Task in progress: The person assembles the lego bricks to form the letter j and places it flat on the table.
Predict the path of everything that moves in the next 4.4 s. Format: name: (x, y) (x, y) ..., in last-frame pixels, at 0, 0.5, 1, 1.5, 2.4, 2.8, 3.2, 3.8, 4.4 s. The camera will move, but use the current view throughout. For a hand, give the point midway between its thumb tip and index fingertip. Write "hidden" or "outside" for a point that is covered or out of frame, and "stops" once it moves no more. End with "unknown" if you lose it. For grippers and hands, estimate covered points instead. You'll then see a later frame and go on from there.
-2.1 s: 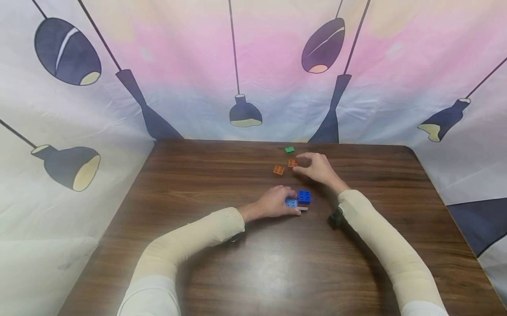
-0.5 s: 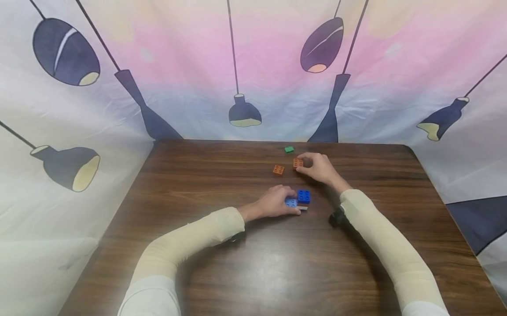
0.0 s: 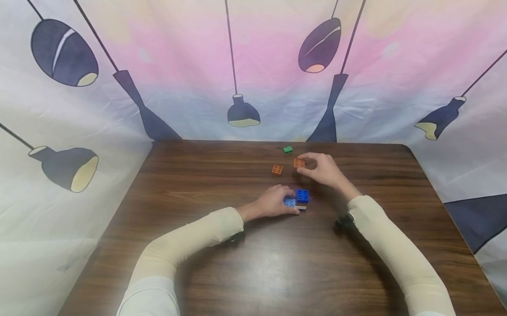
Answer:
orange square lego brick: (299, 163) (301, 170) (301, 175) (303, 184) (302, 191) stops
right hand: (291, 163) (294, 170) (293, 175) (296, 184) (295, 192) stops

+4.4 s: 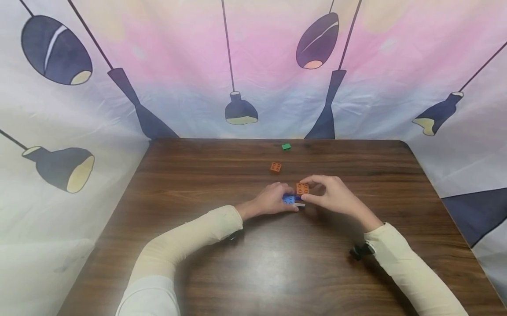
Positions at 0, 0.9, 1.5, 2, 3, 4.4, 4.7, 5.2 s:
orange square lego brick: (276, 167) (276, 167) (276, 167) (276, 167) (276, 166) (297, 158) (300, 160) (302, 170)
right hand: (295, 191) (299, 168) (288, 166) (277, 167) (270, 168) (290, 158) (293, 160) (295, 172)

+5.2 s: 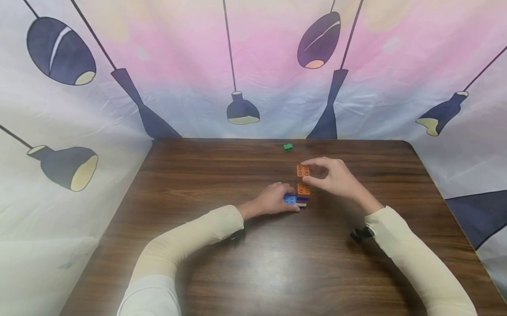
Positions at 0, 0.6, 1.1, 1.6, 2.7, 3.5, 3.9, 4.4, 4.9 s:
orange square lego brick: (303, 170) (303, 181) (304, 184) stops
left hand: (292, 203) (292, 203) (292, 204) (292, 203) (291, 203) (292, 204) (292, 203) (290, 202) (276, 200)
right hand: (297, 172) (297, 182) (298, 185) (299, 186) stops

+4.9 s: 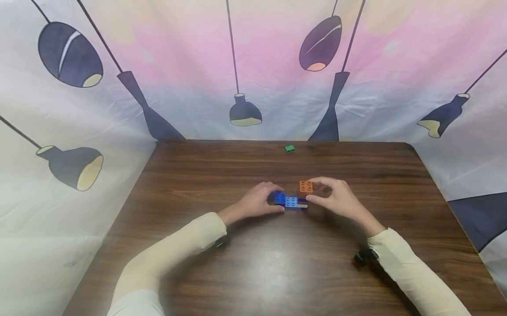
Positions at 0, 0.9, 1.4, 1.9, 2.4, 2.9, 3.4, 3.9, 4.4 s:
orange square lego brick: (304, 194) (304, 191) (304, 184) (303, 179) (302, 174) stops
orange square lego brick: (306, 187) (305, 183) (305, 176) (303, 171) (303, 167) stops
blue and white lego assembly: (293, 202) (293, 201) (293, 199) (294, 197) (293, 195) stops
left hand: (278, 201) (276, 201) (276, 198) (275, 194) (275, 191) stops
right hand: (301, 191) (301, 186) (301, 177) (299, 171) stops

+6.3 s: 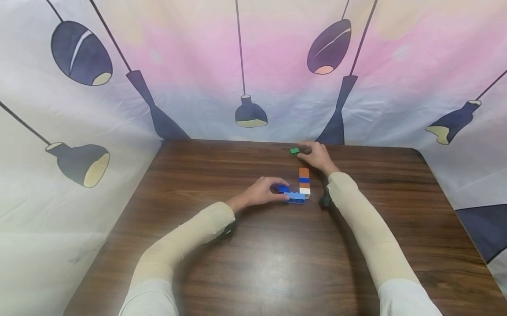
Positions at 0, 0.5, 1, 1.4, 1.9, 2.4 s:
small green lego brick: (295, 151) (295, 150) (296, 153) (301, 156) (303, 161) (303, 165)
right hand: (292, 149) (290, 150) (292, 153) (296, 157) (299, 162) (300, 164)

